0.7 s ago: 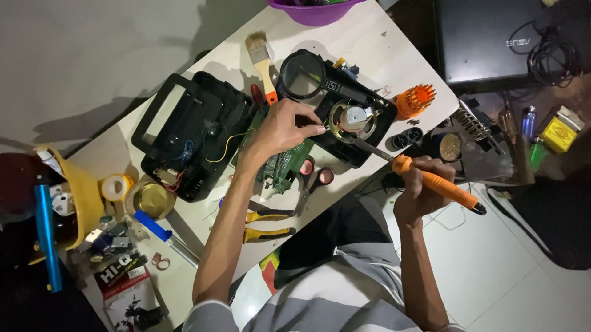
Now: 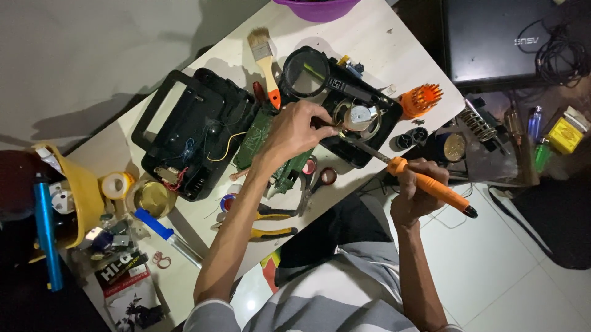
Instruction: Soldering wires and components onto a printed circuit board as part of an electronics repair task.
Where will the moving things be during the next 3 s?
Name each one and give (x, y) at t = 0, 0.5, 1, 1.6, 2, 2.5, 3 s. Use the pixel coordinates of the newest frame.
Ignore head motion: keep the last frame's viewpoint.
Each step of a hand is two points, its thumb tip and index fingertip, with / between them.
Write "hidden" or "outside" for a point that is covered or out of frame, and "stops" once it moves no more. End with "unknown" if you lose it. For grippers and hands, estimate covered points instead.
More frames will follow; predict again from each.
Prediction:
orange soldering iron: (413, 175) (409, 173) (405, 172) (403, 170) stops
right hand: (411, 163)/(414, 166) (409, 163)/(413, 166) (403, 161)/(408, 163) (400, 161)/(407, 161) (399, 161)/(405, 161) (399, 162)/(404, 161) (397, 169)/(404, 169)

